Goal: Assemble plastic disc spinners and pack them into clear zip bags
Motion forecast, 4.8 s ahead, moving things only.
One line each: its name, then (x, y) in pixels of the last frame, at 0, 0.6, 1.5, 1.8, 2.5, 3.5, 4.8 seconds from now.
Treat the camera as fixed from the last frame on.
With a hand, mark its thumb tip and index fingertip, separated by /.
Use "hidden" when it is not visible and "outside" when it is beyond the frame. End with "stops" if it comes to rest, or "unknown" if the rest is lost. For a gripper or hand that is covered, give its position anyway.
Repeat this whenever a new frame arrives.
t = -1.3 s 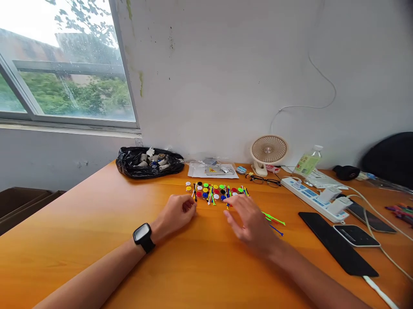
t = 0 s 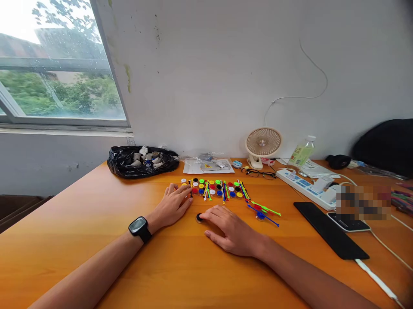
black plastic disc: (199, 217) (199, 217) (199, 217) (199, 217) (199, 217) (207, 217) (214, 218)
black plastic arrow: (192, 189) (190, 189) (189, 189) (189, 189) (187, 189) (206, 214) (213, 215)
left hand: (191, 200)/(196, 189) (191, 200)/(195, 191) (192, 200)/(195, 191) (192, 200)/(195, 191) (190, 196)/(193, 189) (206, 221)/(209, 216) (214, 222)/(217, 219)
right hand: (208, 234)/(200, 221) (208, 235)/(200, 221) (208, 236)/(200, 221) (208, 235)/(200, 221) (208, 236)/(200, 221) (213, 209)/(216, 209) (221, 213)/(222, 213)

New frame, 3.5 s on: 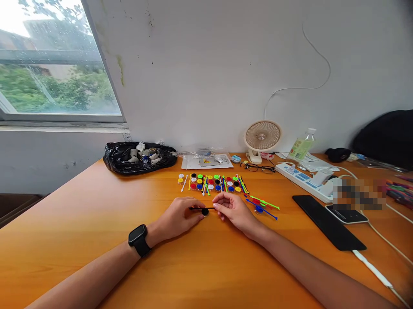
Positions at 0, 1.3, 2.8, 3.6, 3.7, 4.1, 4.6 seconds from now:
green arrow spinner: (264, 203) (264, 203) hidden (240, 210) (236, 209) (248, 215) (257, 216)
red arrow spinner: (256, 202) (256, 202) hidden hidden (233, 208) hidden hidden
blue arrow spinner: (259, 209) (259, 209) hidden (243, 227) (246, 234) hidden hidden
black plastic disc: (205, 212) (212, 212) (211, 211) (211, 211) (211, 211) (218, 215) (226, 220)
black plastic arrow: (203, 209) (211, 210) (211, 210) (211, 210) (211, 210) (210, 207) (223, 216)
left hand: (203, 215)/(207, 211) (212, 216)/(214, 214) (181, 181)/(183, 175) (184, 186)/(187, 178) stops
right hand: (211, 204)/(214, 204) (219, 208)/(220, 208) (243, 190)/(250, 189) (228, 202)/(228, 202) (224, 206)/(223, 197) (214, 231)/(205, 216) (219, 222)/(225, 225)

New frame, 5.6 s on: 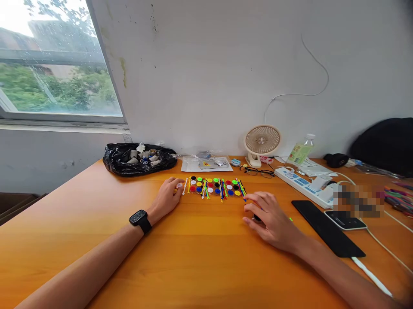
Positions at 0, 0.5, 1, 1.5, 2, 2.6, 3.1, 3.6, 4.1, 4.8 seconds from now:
white plastic disc: (180, 185) hidden hidden hidden (211, 220) (211, 221) (211, 223) (211, 220) (210, 218) (210, 216)
white plastic arrow: (185, 185) (187, 185) (185, 188) (216, 218) (214, 205) (212, 209) (212, 218) (211, 217) stops
left hand: (182, 186)/(186, 183) (184, 187)/(187, 186) (183, 185)/(186, 185) (214, 218)/(219, 222) (213, 228)/(215, 218) (214, 222)/(212, 203) (206, 221)/(212, 222) (211, 220)/(208, 223) (211, 224)/(210, 223) (195, 196)/(199, 190)
right hand: (247, 217)/(247, 214) (220, 211)/(219, 206) (220, 216)/(218, 213) (217, 211)/(210, 211) (218, 208)/(219, 209) (219, 211)/(216, 213) (216, 220)/(215, 225) (216, 218)/(214, 223) (217, 219)/(216, 225) (234, 190)/(226, 191)

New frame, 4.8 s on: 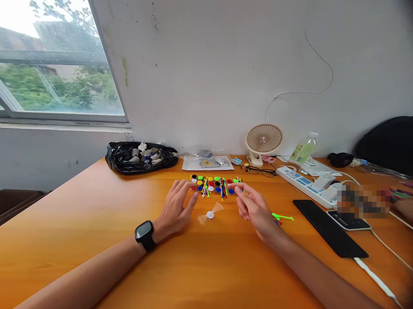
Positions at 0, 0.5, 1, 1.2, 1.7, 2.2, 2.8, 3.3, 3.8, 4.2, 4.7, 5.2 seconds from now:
white plastic disc: (210, 215) (210, 215) (210, 215) (210, 215) (210, 215) (210, 215) (209, 216) (226, 225) (240, 218) (250, 213) stops
white plastic arrow: (210, 214) (210, 214) (210, 214) (210, 214) (210, 214) (210, 214) (207, 214) (223, 215) (238, 214) (250, 213) stops
yellow plastic disc: (174, 190) (174, 190) (174, 190) (174, 190) (174, 190) (174, 190) (175, 190) (183, 203) (207, 212) stops
yellow plastic arrow: (189, 183) (189, 183) (188, 182) (186, 183) (183, 182) (175, 181) (179, 186) (187, 198) (211, 208) (205, 211) (208, 211) (208, 212)
left hand: (195, 194)/(199, 189) (186, 188)/(189, 178) (186, 189)/(190, 185) (186, 188)/(187, 186) (181, 183)/(182, 184) (177, 183)/(176, 183) (180, 191)/(178, 190) (187, 204)/(184, 202) (208, 215)/(210, 211) (211, 214)/(209, 213) (210, 214)/(210, 214) (210, 221)/(207, 218)
right hand: (233, 189)/(226, 190) (224, 202)/(221, 204) (225, 203)/(219, 204) (224, 204)/(219, 207) (224, 207)/(218, 209) (222, 210)/(217, 208) (214, 231)/(204, 219) (216, 226)/(218, 227) (223, 210)/(223, 207) (217, 212)/(211, 215) (217, 212)/(211, 216) (218, 213)/(215, 221)

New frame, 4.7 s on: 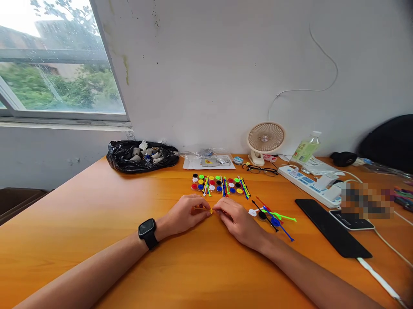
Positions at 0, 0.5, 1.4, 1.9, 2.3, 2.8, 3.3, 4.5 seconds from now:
green arrow spinner: (277, 216) (277, 216) (277, 216) (276, 214) (260, 227) (240, 244) (221, 234) (232, 221)
red arrow spinner: (267, 209) (267, 209) (267, 209) (266, 207) (251, 210) (232, 242) hidden (218, 214)
blue arrow spinner: (276, 222) (276, 222) (276, 222) (274, 229) (272, 234) (269, 243) (261, 238) (252, 212)
black plastic disc: (262, 215) (262, 215) hidden hidden hidden (238, 259) (218, 243) (213, 221)
black plastic arrow: (262, 215) (262, 215) (259, 209) (257, 206) (249, 226) (236, 258) (217, 241) (214, 220)
white plastic disc: (252, 212) (252, 212) (252, 212) (252, 212) (249, 220) (228, 261) (201, 248) hidden
white plastic arrow: (253, 212) (253, 212) (253, 212) (253, 212) (247, 220) (226, 263) (200, 248) (197, 219)
left hand: (211, 213)/(211, 213) (212, 220)/(209, 216) (196, 191)/(200, 183) (198, 191)/(201, 188) (193, 188)/(188, 208) (187, 188)/(188, 206) (192, 187)/(199, 191) (206, 221)/(206, 203)
right hand: (219, 211)/(212, 215) (220, 212)/(217, 220) (228, 198)/(223, 200) (258, 210)/(254, 194) (259, 228)/(248, 216) (242, 264)/(225, 248) (209, 250)/(207, 216) (253, 213)/(252, 214)

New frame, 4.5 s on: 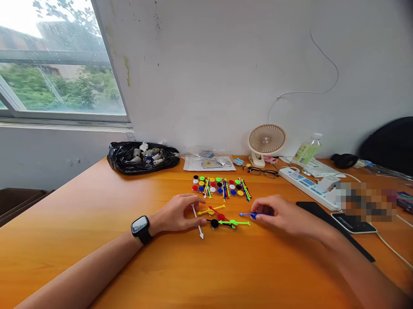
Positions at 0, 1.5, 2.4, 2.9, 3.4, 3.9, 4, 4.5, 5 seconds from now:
green arrow spinner: (233, 223) (223, 221) stops
blue arrow spinner: (254, 215) hidden (223, 213) stops
clear zip bag: (197, 157) (196, 158) (189, 146) (207, 162) (204, 161) (211, 173) (212, 172) (208, 175) (205, 197)
left hand: (206, 223)/(207, 206) (188, 174)/(193, 171) (174, 132)/(168, 124) (197, 162)/(199, 152) (189, 158)/(188, 147) (210, 187)/(220, 143) (209, 182)/(217, 142) (215, 175)/(221, 147) (212, 175)/(226, 173)
right hand: (254, 215)/(253, 217) (206, 229)/(201, 198) (217, 144)/(217, 142) (218, 164)/(219, 164) (227, 166)/(220, 153) (223, 159)/(217, 140) (223, 160)/(217, 141) (221, 161)/(215, 141) (221, 165)/(210, 149)

